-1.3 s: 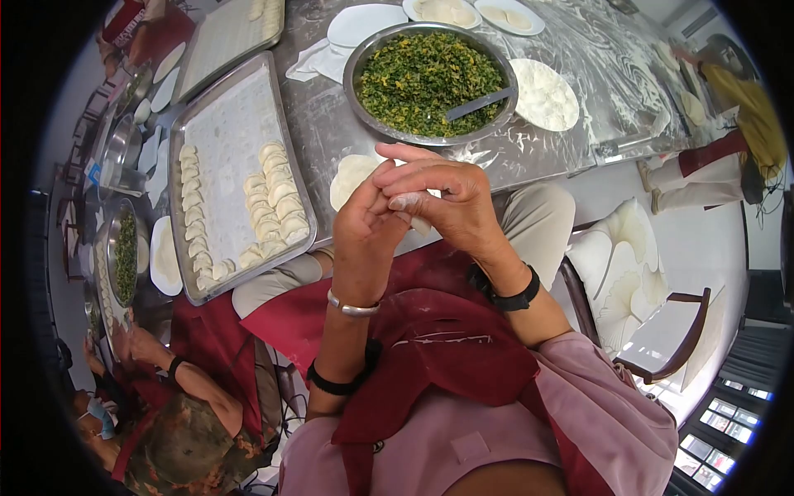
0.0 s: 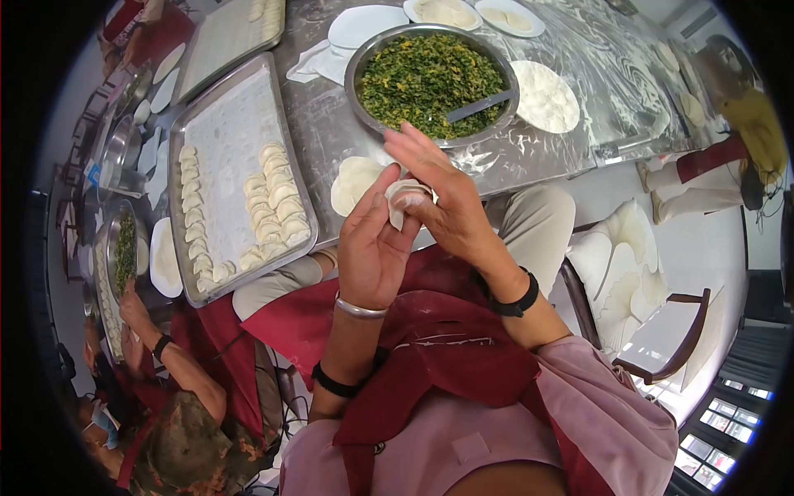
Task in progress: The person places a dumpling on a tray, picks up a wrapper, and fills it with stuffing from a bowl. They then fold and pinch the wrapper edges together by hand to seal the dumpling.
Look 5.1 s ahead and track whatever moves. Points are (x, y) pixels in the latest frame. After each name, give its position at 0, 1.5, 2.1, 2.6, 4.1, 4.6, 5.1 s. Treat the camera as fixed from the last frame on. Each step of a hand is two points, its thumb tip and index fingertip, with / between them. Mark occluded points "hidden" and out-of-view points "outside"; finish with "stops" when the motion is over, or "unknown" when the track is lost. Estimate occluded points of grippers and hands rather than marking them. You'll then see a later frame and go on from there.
folded white dumpling: (403, 201) (408, 210) (405, 223) (406, 237) (387, 215) (387, 218) (389, 221)
left hand: (376, 198)/(394, 169) (386, 205)/(404, 175) (369, 205)/(404, 190) (364, 205)/(404, 199) (395, 226)/(383, 188) (398, 228)/(387, 191) (400, 236)/(395, 202)
right hand: (400, 190)/(386, 156) (414, 196)/(406, 183) (411, 215)/(401, 204) (410, 231)/(406, 224) (398, 220)/(397, 209) (393, 226)/(394, 214) (393, 235)/(393, 222)

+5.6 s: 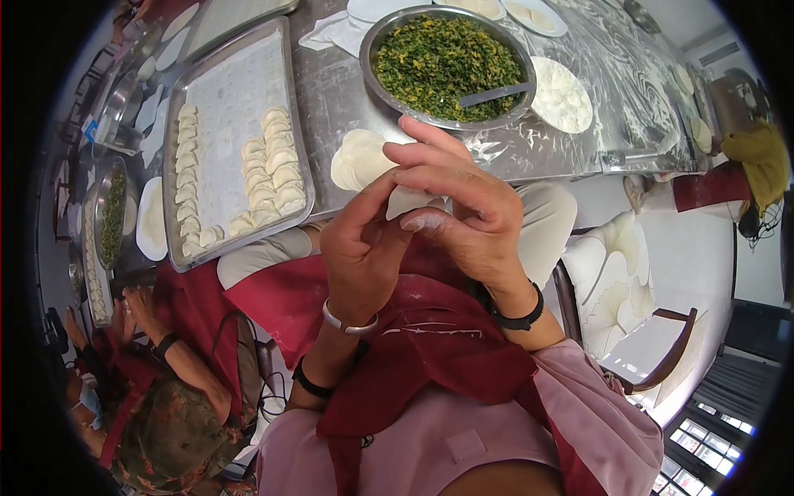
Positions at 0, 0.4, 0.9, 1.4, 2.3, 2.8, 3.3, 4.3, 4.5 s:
folded white dumpling: (408, 200) (408, 197) (414, 189) (399, 196) (272, 196) (218, 192) (239, 202) stops
left hand: (412, 216)/(402, 168) (418, 216)/(405, 171) (388, 199)/(407, 160) (350, 173)/(404, 161) (266, 202)/(274, 173) (215, 196)/(215, 178) (234, 207)/(237, 193) stops
right hand: (405, 223)/(397, 186) (399, 221)/(390, 178) (399, 201)/(393, 154) (393, 196)/(390, 146) (475, 149)/(475, 142) stops

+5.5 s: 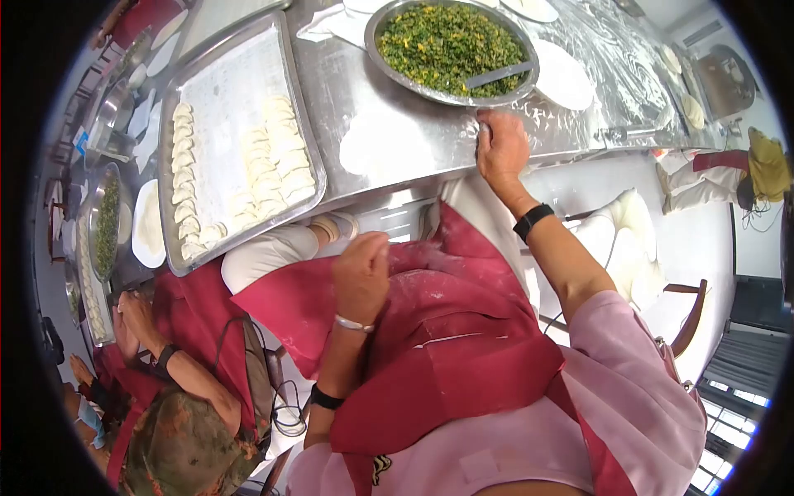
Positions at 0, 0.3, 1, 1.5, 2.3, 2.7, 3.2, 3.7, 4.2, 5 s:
round dumpling wrapper: hidden hidden (361, 133) (361, 133) (361, 133) (361, 133) (363, 133) (361, 137) (376, 143) (422, 195)
left hand: (382, 247)/(385, 235) (399, 225)/(401, 216) (426, 266)/(426, 259) (420, 264)/(420, 258) (418, 265)/(418, 259) (417, 266)/(417, 259) (415, 264)/(414, 257) (411, 262)/(412, 256) (399, 242)/(408, 240) (430, 206)/(427, 178)
right hand: (486, 129)/(483, 120) (484, 129)/(481, 120) (387, 191)/(378, 141) (387, 189)/(378, 158) (390, 163)/(387, 155) (390, 165)/(389, 138) (366, 130)/(365, 115) (357, 131)/(360, 125) (395, 141)/(389, 134) (554, 99)/(552, 89)

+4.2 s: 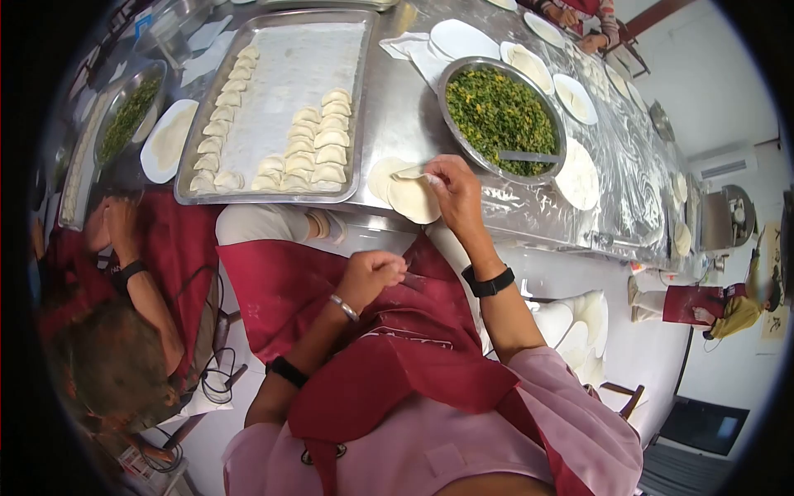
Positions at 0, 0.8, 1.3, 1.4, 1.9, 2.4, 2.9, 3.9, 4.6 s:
round dumpling wrapper: (414, 174) (434, 232) (445, 257) (440, 255) (446, 229) (438, 157) (427, 129) (476, 124) (475, 144)
flat metal filling spatula: (528, 156) (528, 156) (527, 160) (525, 160) (511, 145) (493, 134) (488, 128) (505, 161) (500, 155)
left hand: (396, 263)/(402, 264) (438, 244)/(443, 220) (447, 264)/(453, 247) (444, 258)/(450, 244) (448, 228)/(457, 216) (438, 153)/(443, 144) (420, 118)/(427, 114) (460, 91)/(479, 104) (453, 112)/(477, 124)
right hand: (429, 179)/(428, 171) (566, 196)/(568, 188) (558, 163)/(563, 160) (560, 165)/(563, 162) (528, 145)/(532, 146) (515, 132)/(509, 132) (517, 132)/(513, 130) (526, 172)/(532, 157) (546, 160)/(535, 156)

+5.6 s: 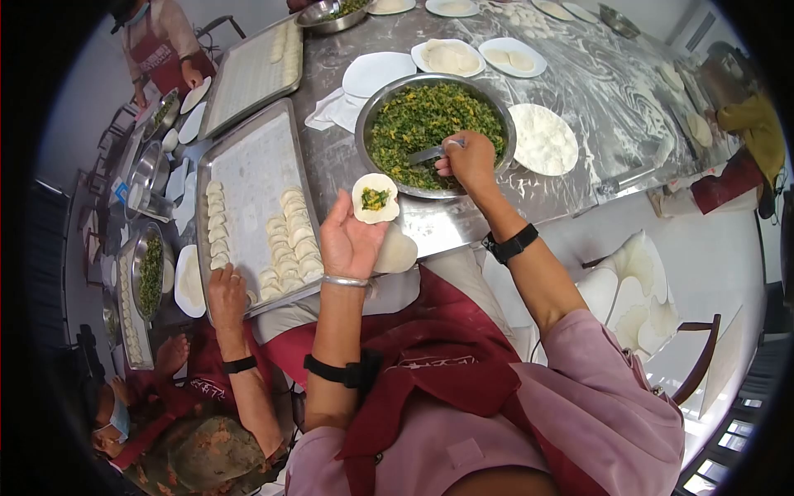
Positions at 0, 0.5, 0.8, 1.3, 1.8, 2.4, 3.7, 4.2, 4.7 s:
round dumpling wrapper: (375, 198) (373, 192) (377, 190) (375, 196) (390, 205) (403, 212) (404, 221) stops
flat metal filling spatula: (431, 153) (427, 150) (420, 175) (420, 201) (432, 195) (497, 152) stops
left hand: (339, 191)/(365, 183) (338, 183)/(365, 175) (343, 180)/(370, 172) (341, 184)/(369, 176) (352, 193)/(383, 184) (363, 200)/(394, 192) (402, 234)/(406, 201) (412, 235)/(410, 201) (403, 238)/(405, 203)
right hand: (447, 141)/(443, 145) (466, 145)/(457, 144) (451, 172)/(443, 165) (455, 208)/(443, 193) (467, 186)/(462, 181) (513, 137)/(517, 137) (421, 233)/(419, 225) (422, 230)/(424, 222) (422, 252)/(412, 237)

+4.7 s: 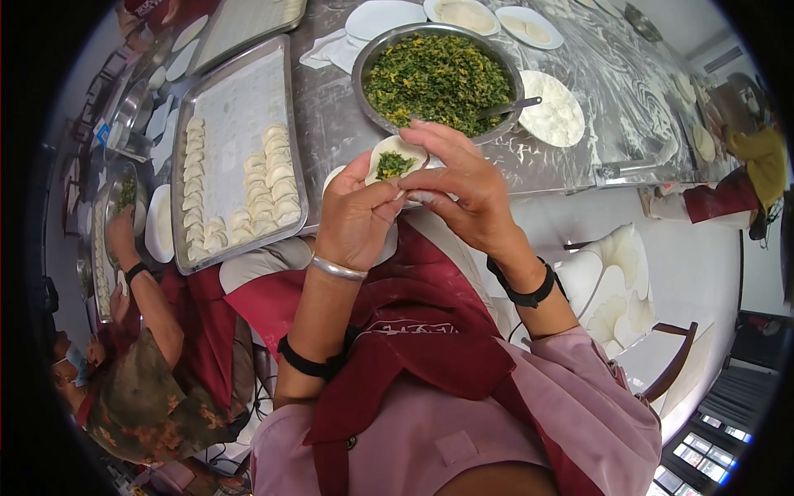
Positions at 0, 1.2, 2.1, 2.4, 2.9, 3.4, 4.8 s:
round dumpling wrapper: (396, 164) (380, 152) (382, 158) (385, 162) (380, 172) (385, 181) (411, 191)
left hand: (395, 179)/(401, 143) (366, 156)/(373, 133) (374, 163)/(379, 139) (376, 165)/(381, 140) (382, 173)/(385, 150) (382, 180)/(387, 154) (413, 199)/(407, 157)
right hand: (414, 198)/(407, 178) (403, 159)/(411, 129) (400, 164)/(404, 149) (397, 171)/(401, 139) (396, 174)/(399, 162) (398, 186)/(395, 160) (428, 192)/(430, 181)

